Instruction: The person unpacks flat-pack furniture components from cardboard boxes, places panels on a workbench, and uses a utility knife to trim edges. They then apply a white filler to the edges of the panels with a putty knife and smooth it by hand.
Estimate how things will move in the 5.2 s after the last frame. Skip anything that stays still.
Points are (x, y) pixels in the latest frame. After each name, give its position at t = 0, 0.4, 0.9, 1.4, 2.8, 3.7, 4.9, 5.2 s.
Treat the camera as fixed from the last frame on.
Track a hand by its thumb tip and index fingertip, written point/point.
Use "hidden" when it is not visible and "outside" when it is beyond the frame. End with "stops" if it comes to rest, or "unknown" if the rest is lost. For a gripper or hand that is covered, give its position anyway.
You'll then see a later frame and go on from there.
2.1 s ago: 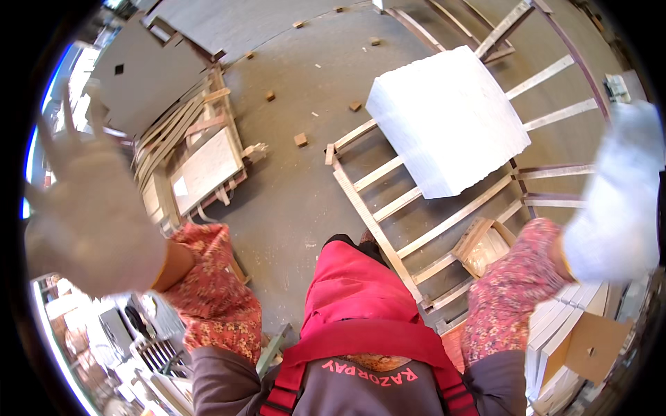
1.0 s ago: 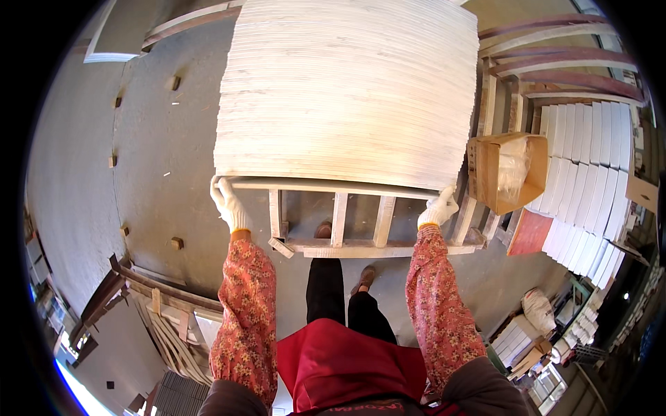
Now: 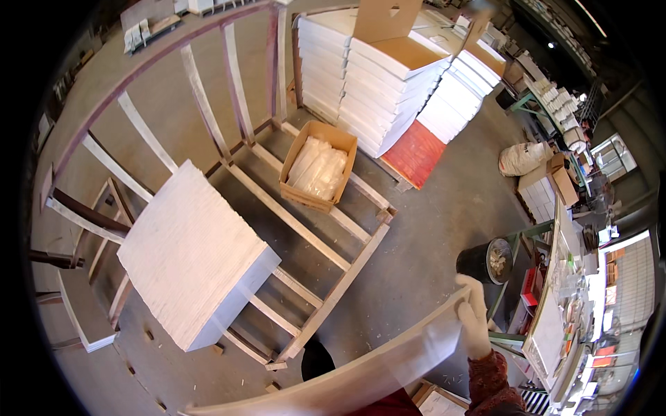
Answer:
white marble tile: (349, 380) (421, 359) (507, 359) (516, 346) (513, 341) (525, 344) (527, 342) (525, 348)
left hand: (203, 399)/(214, 393) (309, 364)/(303, 354) (488, 292)/(473, 292) (515, 286)/(508, 286) (547, 341)/(550, 330) (518, 353)/(523, 342) (530, 300)/(530, 288) (533, 298)/(530, 286)
right hand: (456, 300)/(449, 296) (510, 353)/(500, 363) (537, 397)/(526, 400) (540, 387)/(532, 386) (537, 384)/(539, 382) (503, 400)/(498, 399) (551, 323)/(556, 320) (527, 342)/(533, 328)

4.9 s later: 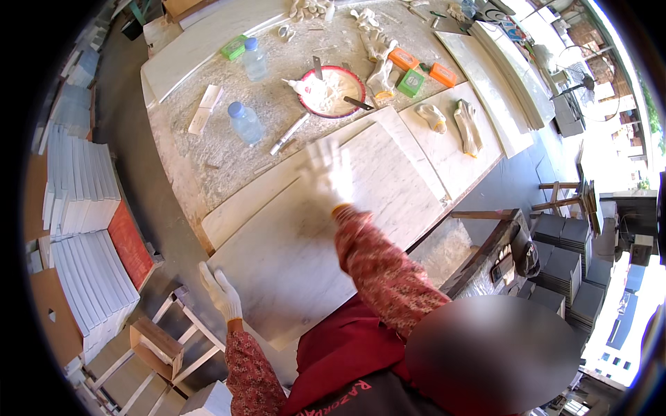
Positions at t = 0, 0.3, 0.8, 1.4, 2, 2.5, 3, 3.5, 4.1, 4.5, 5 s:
white marble tile: (323, 234) (332, 240) (332, 240) (332, 240) (332, 240) (327, 241) (318, 223) (316, 224) (326, 233) (321, 231) (307, 231)
left hand: (217, 270)/(201, 263) (213, 272)/(198, 267) (215, 274)/(198, 269) (219, 279)/(216, 270) (230, 269)/(212, 254) (226, 247)/(196, 238) (370, 253)/(351, 240) (395, 262)/(380, 250) (409, 287)/(408, 269) (408, 290)/(406, 270) (414, 297)/(414, 274)
right hand: (306, 176)/(313, 151) (279, 312)/(257, 297) (463, 191)/(481, 182) (249, 298)/(244, 270) (256, 335)/(245, 310) (389, 202)/(396, 183) (410, 201)/(418, 178) (406, 212)/(418, 190) (428, 269)/(418, 266) (439, 176)/(431, 173) (401, 73)/(415, 69)

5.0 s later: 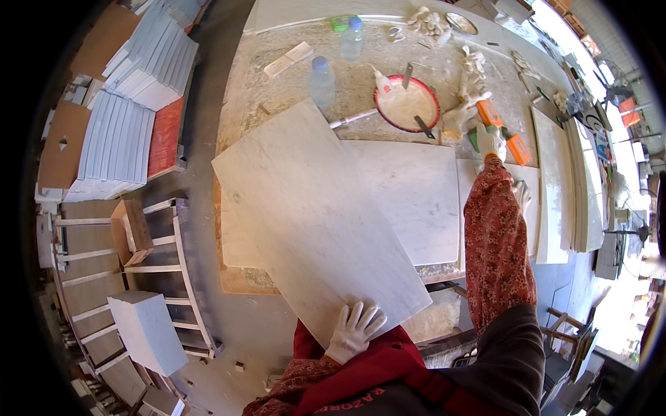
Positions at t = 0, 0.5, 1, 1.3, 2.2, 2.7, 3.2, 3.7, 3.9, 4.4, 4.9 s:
white marble tile: (314, 216) (324, 238) (324, 238) (324, 238) (324, 238) (324, 238) (324, 238) (324, 238) (324, 238) (320, 251) (321, 247)
green sanding block: (483, 138) (505, 140) (463, 277) (444, 306) (420, 284) (437, 288) (417, 306) (422, 302) (418, 302) (418, 295) (418, 294)
left hand: (370, 337)/(383, 315) (375, 331)/(389, 314) (385, 316)/(390, 301) (369, 316)/(377, 301) (354, 325)/(374, 297) (369, 311)/(371, 271) (373, 279)/(372, 228) (376, 281)/(374, 227) unknown
right hand: (481, 124)/(496, 129) (498, 128)/(520, 136) (471, 270)/(472, 245) (452, 300)/(450, 279) (418, 288)/(421, 269) (444, 284)/(443, 269) (438, 290)/(422, 288) (442, 290)/(428, 285) (441, 288)/(426, 283) (440, 283)/(425, 279) (440, 282)/(431, 279)

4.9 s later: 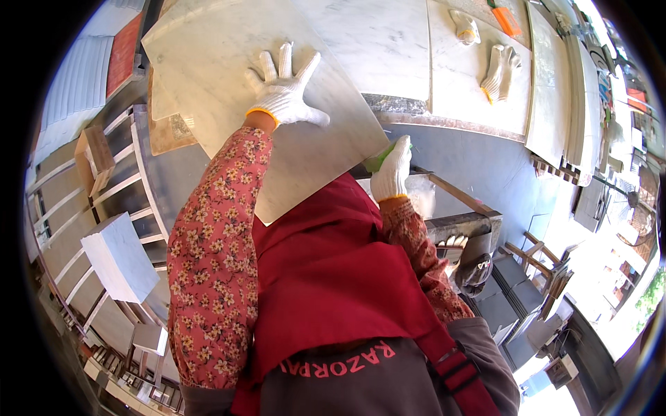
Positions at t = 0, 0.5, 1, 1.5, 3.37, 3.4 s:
green sanding block: (381, 157) (441, 73) (441, 73) (441, 73) (383, 145) (382, 146)
right hand: (406, 136)/(396, 137) (425, 85)/(476, 78) (450, 248)/(455, 251) (455, 240)/(457, 244) (405, 130)/(396, 129) (404, 131)/(396, 131)

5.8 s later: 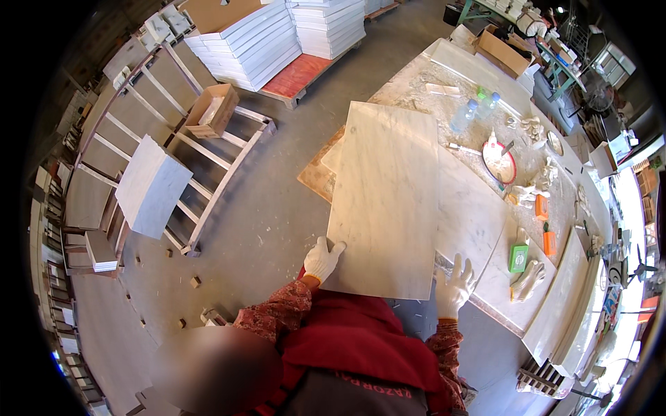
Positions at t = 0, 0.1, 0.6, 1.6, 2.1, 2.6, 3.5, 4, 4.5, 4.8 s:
white marble tile: (385, 198) (388, 198) (383, 189) (378, 187) (375, 184) (380, 202) (333, 163) (255, 101) (248, 63) (252, 39)
left hand: (343, 246)/(324, 244) (356, 261)/(336, 259) (388, 215)/(380, 190) (308, 168)/(293, 156) (296, 160)/(283, 155) (289, 201)/(286, 209) (270, 163)/(275, 181) (191, 108)/(201, 112) (182, 104)/(189, 106) (199, 81)/(202, 85)
right hand: (442, 271)/(460, 255) (427, 280)/(444, 264) (450, 265)/(464, 254) (459, 256)/(471, 244) (457, 254)/(471, 244) (458, 246)/(468, 239) (413, 123)/(423, 125) (366, 81)/(375, 88) (338, 26)/(335, 35) (315, 2)/(306, 10)

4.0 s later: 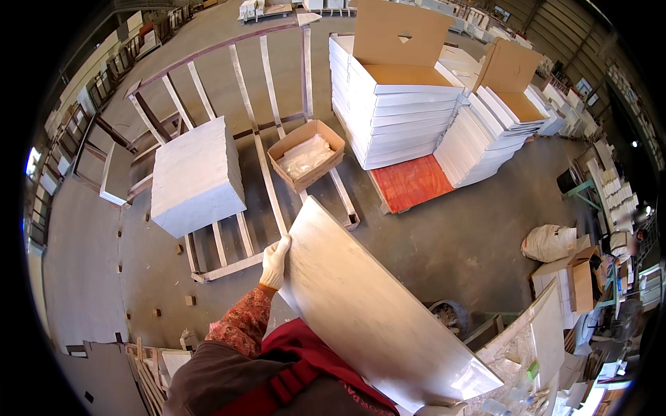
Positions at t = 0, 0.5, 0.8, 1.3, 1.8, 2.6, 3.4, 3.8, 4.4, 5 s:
white marble tile: (369, 317) (390, 224) (414, 167) (411, 102) (395, 83) (395, 81) (403, 79) stops
thin clear plastic sheet: hidden hidden hidden hidden hidden hidden hidden hidden (307, 155) (334, 105)
left hand: (285, 236)/(294, 246) (274, 192)/(283, 197) (314, 169)/(315, 173) (337, 105)/(338, 109) (353, 78)/(353, 79) (367, 82)/(358, 88) (372, 64)/(367, 67) (326, 110)/(326, 113) (319, 167)/(302, 162) (324, 107)/(328, 114)
right hand: (470, 375)/(470, 368) (506, 256)/(494, 250) (507, 172)/(491, 173) (476, 93)/(471, 101) (444, 75)/(448, 83) (410, 77)/(410, 76) (413, 98)/(416, 91) (383, 92)/(380, 83) (370, 83)/(369, 78) (371, 84)/(367, 79)

